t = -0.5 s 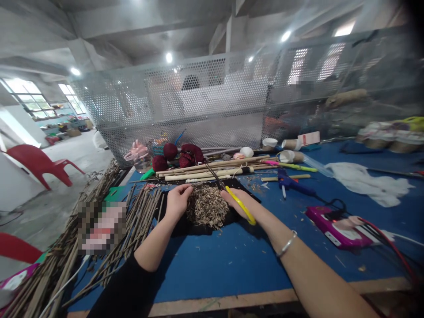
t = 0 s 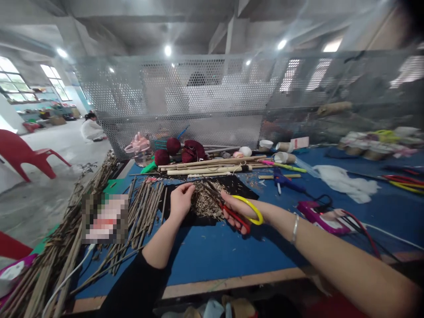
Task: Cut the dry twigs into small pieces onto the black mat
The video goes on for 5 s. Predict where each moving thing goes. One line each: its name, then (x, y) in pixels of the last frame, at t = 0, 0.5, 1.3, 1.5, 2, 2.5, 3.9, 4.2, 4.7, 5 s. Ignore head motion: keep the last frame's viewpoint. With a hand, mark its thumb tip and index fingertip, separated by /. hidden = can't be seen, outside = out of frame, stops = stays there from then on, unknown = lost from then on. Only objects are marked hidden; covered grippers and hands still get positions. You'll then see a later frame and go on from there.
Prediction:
scissors with red and yellow handles: (229, 204) (228, 206) (226, 210) (224, 210) (224, 209) (229, 213) (248, 219) (254, 218) stops
left hand: (194, 187)/(193, 186) (191, 188)/(193, 186) (192, 188)/(193, 186) (196, 191)/(199, 188) (200, 195)/(202, 193) (198, 192)/(199, 189) (190, 182)/(191, 181) (217, 186)/(204, 185) (210, 181)/(207, 183) (208, 175)/(205, 182)

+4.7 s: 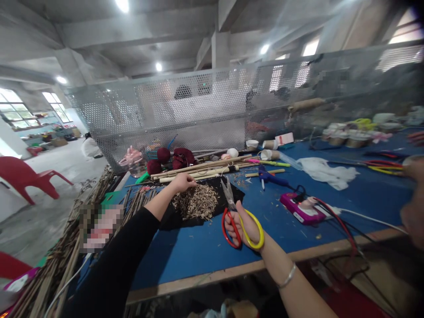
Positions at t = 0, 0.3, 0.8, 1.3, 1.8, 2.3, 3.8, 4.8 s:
scissors with red and yellow handles: (235, 213) (235, 214) (234, 214) (227, 211) (222, 209) (216, 208) (213, 210) hidden
left hand: (197, 184)/(195, 186) (193, 179)/(192, 185) (193, 188)/(191, 186) (181, 193)/(183, 182) (183, 193)/(186, 191) (185, 194)/(186, 189) (184, 193)/(183, 187) (181, 192)/(182, 191)
right hand: (236, 201)/(230, 222) (236, 201)/(229, 222) (236, 201)/(229, 222) (224, 200)/(225, 222) (215, 201)/(222, 221) (205, 200)/(219, 218) (204, 201)/(217, 218) unknown

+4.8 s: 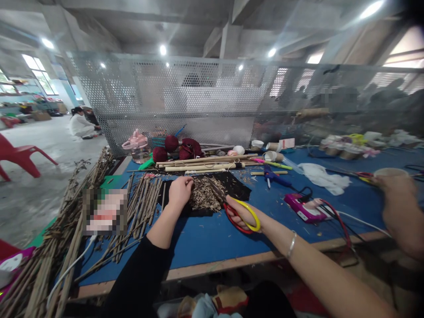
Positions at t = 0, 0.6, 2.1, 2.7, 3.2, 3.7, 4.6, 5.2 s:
left hand: (192, 182)/(193, 181) (195, 199)/(193, 199) (189, 185)/(188, 185) (193, 189)/(191, 184) (191, 185)/(192, 177) (198, 189)/(194, 180) (197, 186)/(198, 181) (204, 185)/(205, 180)

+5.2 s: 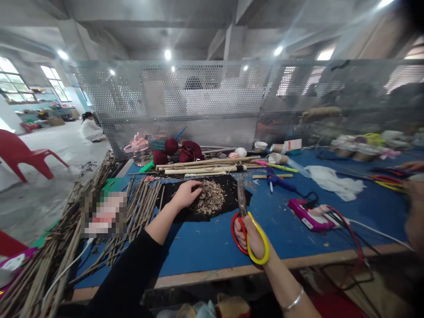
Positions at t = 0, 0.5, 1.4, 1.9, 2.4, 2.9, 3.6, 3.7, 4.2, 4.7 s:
scissors with red and yellow handles: (245, 220) (242, 214) (238, 213) (230, 211) (221, 203) (223, 202) (221, 207) stops
left hand: (201, 188)/(203, 183) (204, 195)/(195, 180) (204, 202)/(192, 181) (201, 197)/(197, 186) (197, 196)/(201, 194) (192, 191)/(191, 186) (193, 187)/(195, 186) (193, 187)/(194, 187) (196, 190)/(198, 190) (195, 190)/(196, 190)
right hand: (244, 213)/(239, 229) (244, 205)/(240, 225) (230, 201)/(239, 227) (221, 198)/(233, 227) (212, 192)/(223, 214) (214, 202)/(230, 216) (212, 210)/(227, 219) stops

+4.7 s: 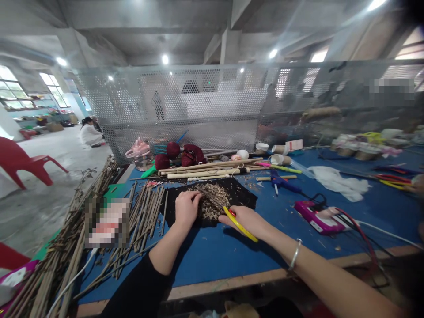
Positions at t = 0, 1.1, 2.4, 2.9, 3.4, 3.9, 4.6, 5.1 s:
scissors with red and yellow handles: (227, 212) (225, 185) (221, 201) (228, 191) (227, 191) (223, 197) (221, 198) (219, 199)
left hand: (200, 195)/(201, 195) (197, 192)/(194, 188) (203, 193)/(193, 187) (202, 186)/(201, 182) (201, 183)/(198, 185) (192, 188)/(191, 187) (200, 190)/(198, 191) (200, 190)/(197, 190)
right hand: (218, 218)/(233, 223) (218, 194)/(227, 197) (215, 209)/(226, 206) (223, 196)/(234, 197) (223, 198)/(232, 197) (218, 211)/(225, 200) (215, 205)/(226, 204) (215, 215)/(220, 198)

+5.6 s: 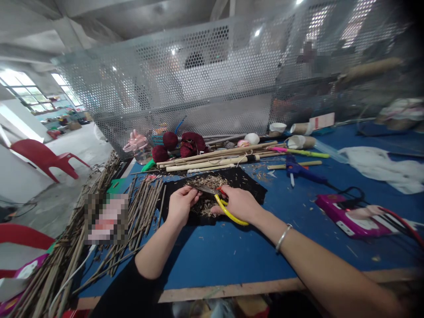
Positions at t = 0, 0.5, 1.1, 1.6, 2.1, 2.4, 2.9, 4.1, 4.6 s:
scissors with red and yellow handles: (219, 196) (218, 197) (217, 198) (220, 197) (226, 191) (227, 189) (229, 189) (223, 196) (222, 198)
left hand: (200, 189)/(198, 190) (198, 189)/(197, 191) (200, 192)/(199, 195) (190, 187)/(191, 188) (200, 202)/(194, 184) (194, 197)/(195, 186) (197, 185)/(197, 186) (192, 194)/(195, 198) (190, 192)/(193, 197)
right hand: (212, 208)/(223, 198) (210, 206)/(223, 202) (209, 208)/(222, 203) (214, 204)/(228, 202) (221, 201)/(234, 196) (223, 198)/(236, 194) (223, 199)/(236, 194) (214, 209)/(227, 201) (214, 207)/(230, 208)

